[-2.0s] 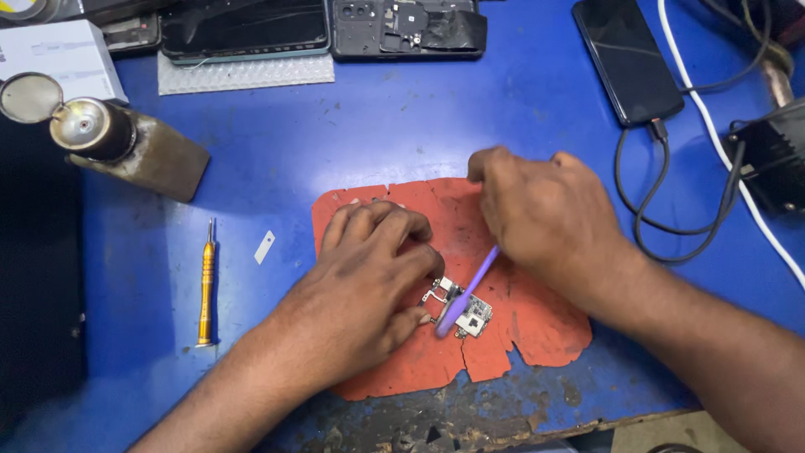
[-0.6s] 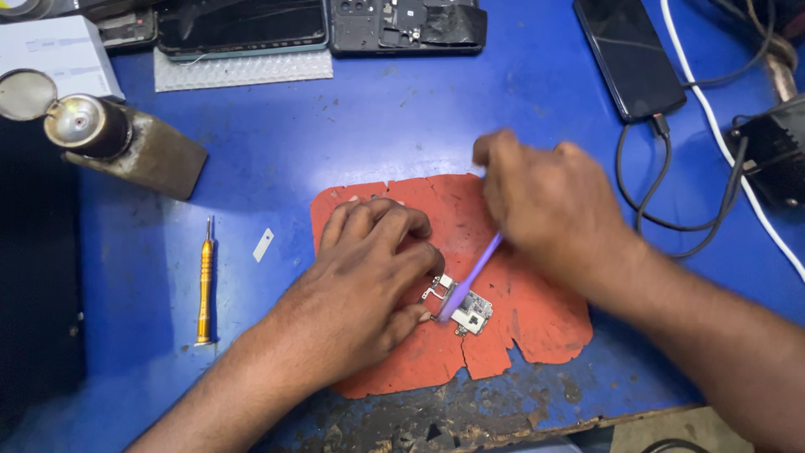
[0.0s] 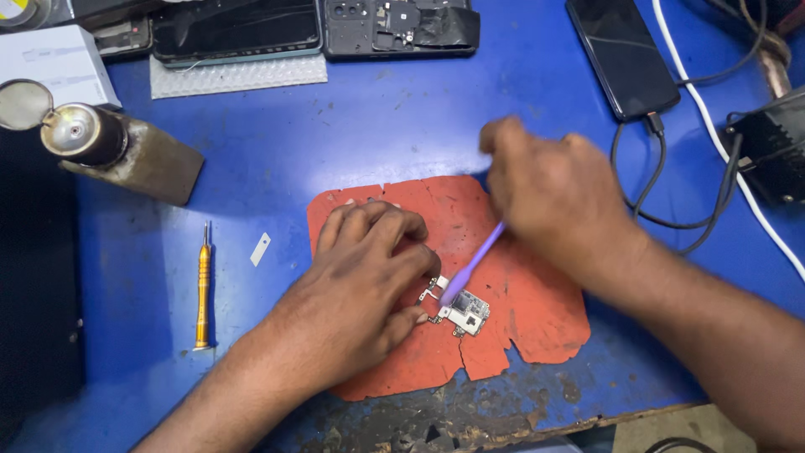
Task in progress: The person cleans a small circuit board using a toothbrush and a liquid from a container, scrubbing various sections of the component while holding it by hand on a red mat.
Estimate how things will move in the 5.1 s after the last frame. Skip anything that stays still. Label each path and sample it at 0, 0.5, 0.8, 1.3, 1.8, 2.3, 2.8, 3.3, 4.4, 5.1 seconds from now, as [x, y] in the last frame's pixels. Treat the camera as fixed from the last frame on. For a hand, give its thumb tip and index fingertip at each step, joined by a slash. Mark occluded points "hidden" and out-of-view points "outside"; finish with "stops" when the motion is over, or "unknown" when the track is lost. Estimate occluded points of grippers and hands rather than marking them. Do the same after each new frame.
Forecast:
purple toothbrush: [492, 239] [481, 257] [489, 250] [489, 263] [504, 242] [507, 251] [505, 265] [512, 257] [521, 234] [546, 211]
left hand: [416, 320]/[428, 272] [413, 314]/[429, 270] [414, 318]/[431, 271] [414, 317]/[428, 270] [411, 318]/[428, 271] [411, 318]/[425, 271] [412, 317]/[426, 272] [413, 319]/[428, 272] [418, 316]/[431, 272] [431, 331]/[458, 267]
right hand: [497, 159]/[494, 143] [488, 179]/[488, 166] [492, 172]/[492, 156] [489, 186]/[489, 171] [503, 164]/[510, 139] [499, 173]/[507, 151] [501, 190]/[504, 174] [499, 181]/[505, 169] [514, 149]/[532, 121] [531, 140]/[570, 107]

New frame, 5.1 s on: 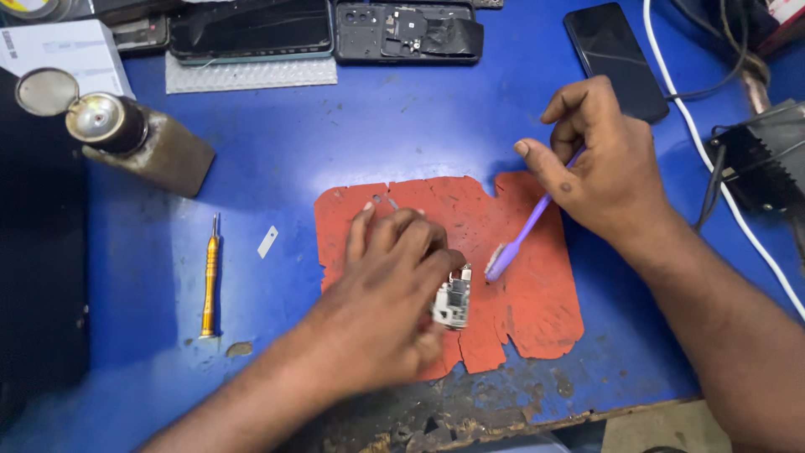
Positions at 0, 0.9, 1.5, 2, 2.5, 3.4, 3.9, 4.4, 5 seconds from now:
purple toothbrush: [538, 211] [482, 236] [472, 245] [475, 224] [465, 249] [474, 236] [469, 265] stops
left hand: [428, 326]/[454, 264] [419, 323]/[427, 257] [418, 321]/[426, 255] [419, 323]/[427, 253] [422, 318]/[427, 254] [404, 308]/[428, 256] [407, 308]/[427, 255] [413, 312]/[428, 256] [413, 316]/[429, 255]
right hand: [523, 144]/[559, 112] [470, 152]/[472, 137] [459, 167]/[458, 155] [469, 140]/[469, 127] [455, 169]/[454, 162] [462, 158]/[464, 148] [458, 191]/[462, 182] [466, 192]/[466, 185] [467, 194]/[466, 182]

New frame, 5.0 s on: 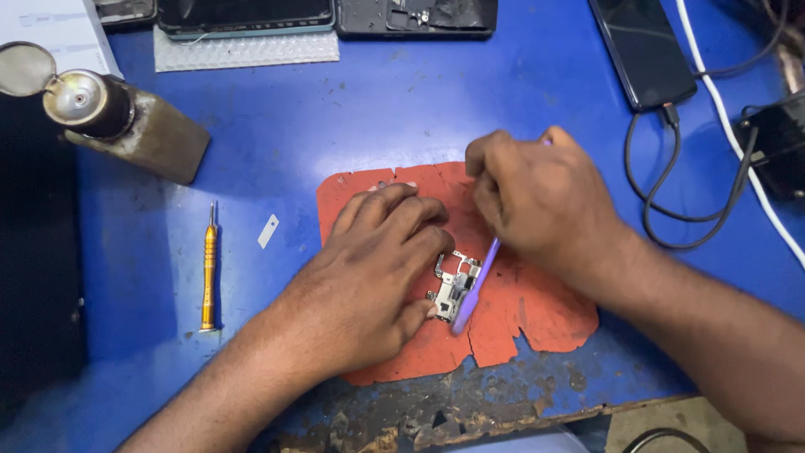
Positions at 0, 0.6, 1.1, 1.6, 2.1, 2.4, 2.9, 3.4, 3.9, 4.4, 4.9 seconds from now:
purple toothbrush: [491, 255] [481, 255] [484, 242] [499, 228] [504, 221] [504, 221] [498, 239] [481, 254] [490, 223] [497, 222] [495, 244]
right hand: [485, 180]/[485, 167] [474, 172]/[477, 164] [476, 159]/[477, 150] [495, 135]/[499, 127] [500, 135]/[502, 121] [497, 136]/[500, 122] [491, 156]/[492, 146] [471, 177]/[475, 169] [486, 138]/[487, 126] [490, 137]/[494, 124] [483, 166]/[484, 155]

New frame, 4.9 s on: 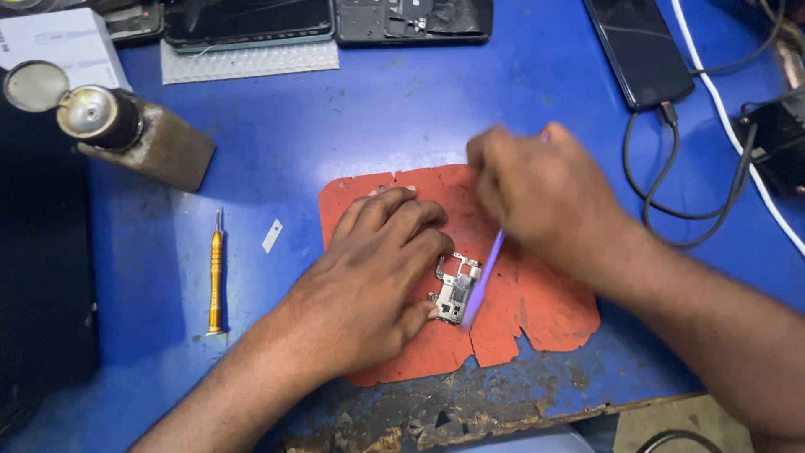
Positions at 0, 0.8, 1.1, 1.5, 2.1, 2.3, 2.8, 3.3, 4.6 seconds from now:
purple toothbrush: [496, 248] [620, 106] [610, 96] [600, 95] [527, 213] [486, 249] [484, 254] [488, 230] [509, 222]
black smartphone with photo lock screen: [639, 45] [639, 45] [635, 21] [625, 30] stops
right hand: [483, 170]/[483, 160] [630, 38]/[673, 3] [608, 56]/outside [598, 59]/[671, 2] [502, 141]/[529, 115] [457, 181]/[472, 164] [478, 167]/[475, 157] [480, 159]/[481, 145] [490, 156]/[490, 139]

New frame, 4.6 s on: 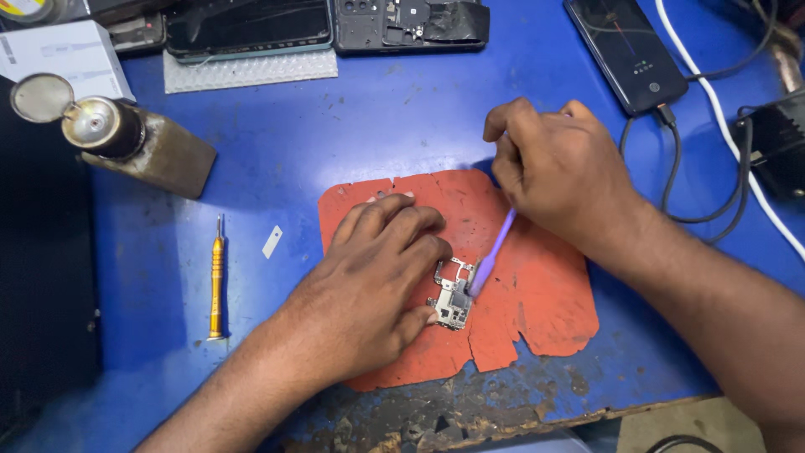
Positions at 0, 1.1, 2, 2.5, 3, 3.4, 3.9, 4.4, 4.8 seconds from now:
purple toothbrush: [506, 226] [528, 208] [643, 133] [657, 139] [639, 134] [501, 264] [495, 246] [487, 256] [487, 236]
black charging cable: [675, 164] [675, 164] [657, 156] [657, 156] [662, 157] [635, 143] stops
right hand: [487, 161]/[486, 145] [522, 124]/[537, 101] [646, 95]/[674, 94] [677, 91]/[690, 86] [648, 95]/[674, 89] [480, 191]/[504, 187] [466, 178]/[500, 181] [459, 202]/[490, 201] [463, 164]/[498, 168]

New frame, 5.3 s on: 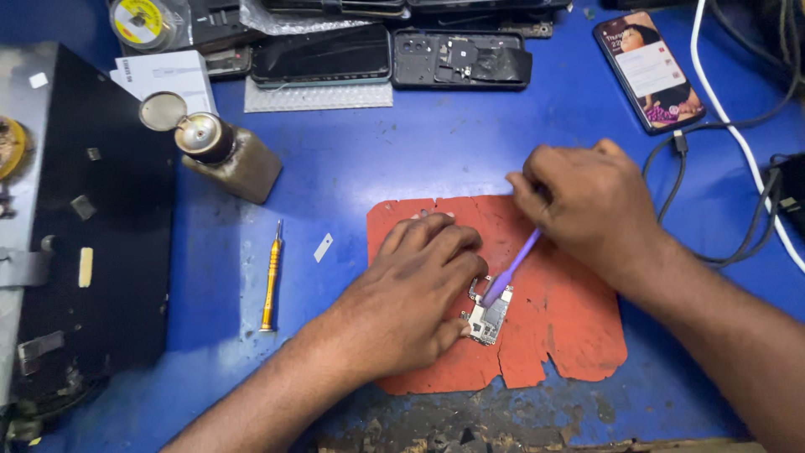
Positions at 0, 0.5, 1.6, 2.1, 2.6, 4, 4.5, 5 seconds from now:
purple toothbrush: [528, 245] [519, 250] [534, 253] [540, 260] [535, 270] [530, 250] [532, 261] [538, 264]
left hand: [460, 323]/[479, 268] [454, 318]/[475, 268] [447, 282]/[460, 266] stops
right hand: [504, 192]/[533, 194] [496, 206]/[525, 208] [505, 204]/[539, 204] [511, 214]/[542, 215] [507, 218]/[536, 220] [507, 186]/[538, 189] [505, 216]/[533, 214] [508, 218]/[540, 218]

